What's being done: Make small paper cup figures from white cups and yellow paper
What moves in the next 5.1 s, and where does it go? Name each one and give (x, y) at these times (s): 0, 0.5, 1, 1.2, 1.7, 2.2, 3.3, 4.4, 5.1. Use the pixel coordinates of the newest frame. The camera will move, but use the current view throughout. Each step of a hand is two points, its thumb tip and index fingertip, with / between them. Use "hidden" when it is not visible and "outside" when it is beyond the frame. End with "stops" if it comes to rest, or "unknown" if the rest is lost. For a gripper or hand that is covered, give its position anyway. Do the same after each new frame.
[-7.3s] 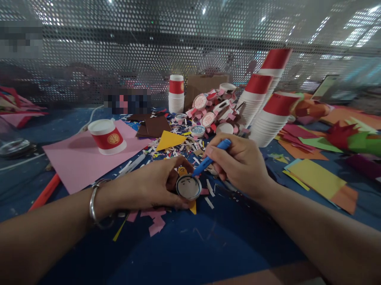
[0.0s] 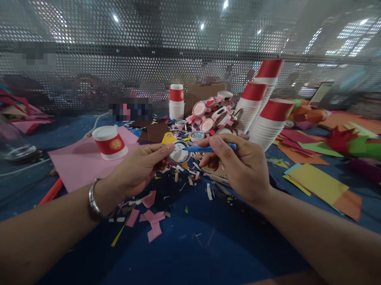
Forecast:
blue marker pen: (207, 149) (207, 149) (206, 151) (206, 152) (206, 156) (209, 152) (209, 155) stops
left hand: (182, 145)/(179, 155) (181, 145)/(179, 154) (186, 149)/(181, 159) (186, 150)/(180, 159) (183, 146)/(176, 158) (182, 145)/(178, 154) (185, 151)/(179, 164) (185, 151)/(175, 166) (184, 151)/(176, 166)
right hand: (212, 138)/(197, 144) (212, 138)/(198, 144) (209, 142)/(195, 146) (208, 144)/(193, 148) (206, 146)/(193, 154) (211, 141)/(199, 149) (210, 146)/(196, 152) stops

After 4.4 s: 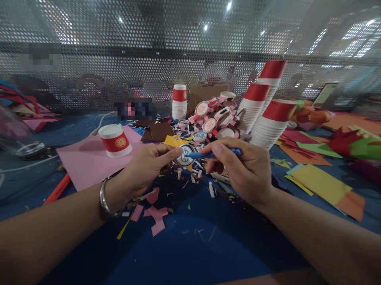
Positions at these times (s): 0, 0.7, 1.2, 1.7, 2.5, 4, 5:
right hand: (213, 146)/(199, 153) (214, 147)/(200, 153) (216, 142)/(203, 150) (214, 145)/(200, 152) (220, 140)/(205, 148) (222, 139)/(206, 147) (213, 149)/(200, 157)

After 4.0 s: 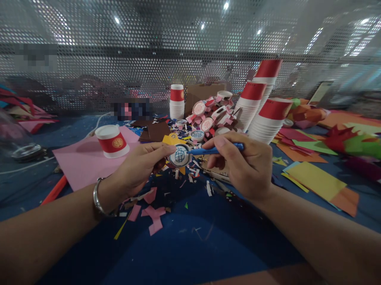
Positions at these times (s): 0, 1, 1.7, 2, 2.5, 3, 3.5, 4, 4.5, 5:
blue marker pen: (214, 150) (209, 157) (208, 158) (209, 158) (213, 155) (212, 156) (215, 153) (218, 149) (216, 149) (213, 151)
round paper cup figure with yellow tabs: (179, 156) (181, 154) (185, 155) (186, 154) (188, 157) (190, 162) (189, 161) (187, 158) (182, 164) (180, 161)
left hand: (179, 147)/(173, 160) (183, 147)/(173, 162) (186, 152)/(175, 168) (188, 152)/(177, 168) (188, 152)/(181, 168) (189, 152)/(183, 172) (187, 153)/(185, 167) (183, 151)/(177, 168) (180, 156)/(174, 160) (172, 151)/(175, 140)
right hand: (217, 138)/(202, 146) (209, 147)/(195, 156) (207, 148)/(194, 156) (210, 147)/(196, 155) (213, 144)/(198, 152) (213, 144)/(198, 153) (216, 141)/(202, 149) (219, 136)/(205, 146) (217, 138)/(204, 147) (214, 143)/(201, 149)

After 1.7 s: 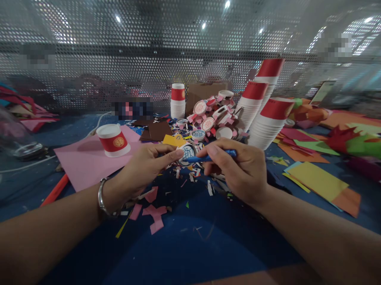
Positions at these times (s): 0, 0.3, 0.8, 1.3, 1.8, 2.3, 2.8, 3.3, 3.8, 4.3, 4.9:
blue marker pen: (210, 158) (210, 158) (214, 155) (213, 155) (217, 152) (220, 149) (218, 149) (215, 150) (212, 154) (205, 159) (201, 157)
round paper cup figure with yellow tabs: (187, 154) (188, 153) (190, 156) (192, 161) (190, 160) (188, 158) (183, 164) (181, 161) stops
left hand: (187, 151)/(176, 167) (189, 151)/(179, 167) (190, 151)/(183, 168) (191, 152)/(185, 171) (188, 152)/(186, 166) (184, 150)/(178, 167) (181, 156)/(175, 159) (173, 151)/(176, 139) (183, 156)/(187, 144) (174, 151)/(170, 147) (176, 151)/(180, 147)
right hand: (209, 148)/(196, 156) (212, 147)/(197, 155) (215, 143)/(200, 151) (214, 144)/(200, 152) (218, 141)/(204, 148) (221, 136)/(207, 145) (219, 138)/(205, 147) (216, 142)/(202, 149) (214, 147)/(200, 150) (207, 155)/(195, 160) (205, 152)/(194, 157)

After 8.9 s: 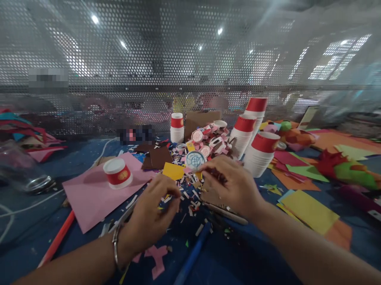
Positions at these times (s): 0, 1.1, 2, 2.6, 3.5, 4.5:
round paper cup figure with yellow tabs: (195, 161) (222, 136) hidden hidden hidden hidden
red and white paper cup: (177, 122) (177, 122) (177, 122) (177, 122) (179, 122) (177, 110)
left hand: (175, 195)/(179, 198) (190, 229)/(200, 237) (191, 253)/(197, 248) (174, 191)/(179, 187) (177, 118)/(172, 113) (178, 106)/(176, 104)
right hand: (206, 171)/(199, 171) (225, 140)/(224, 140) (209, 192)/(209, 195) (213, 188)/(212, 191) (210, 189)/(209, 195) (207, 191)/(208, 195)

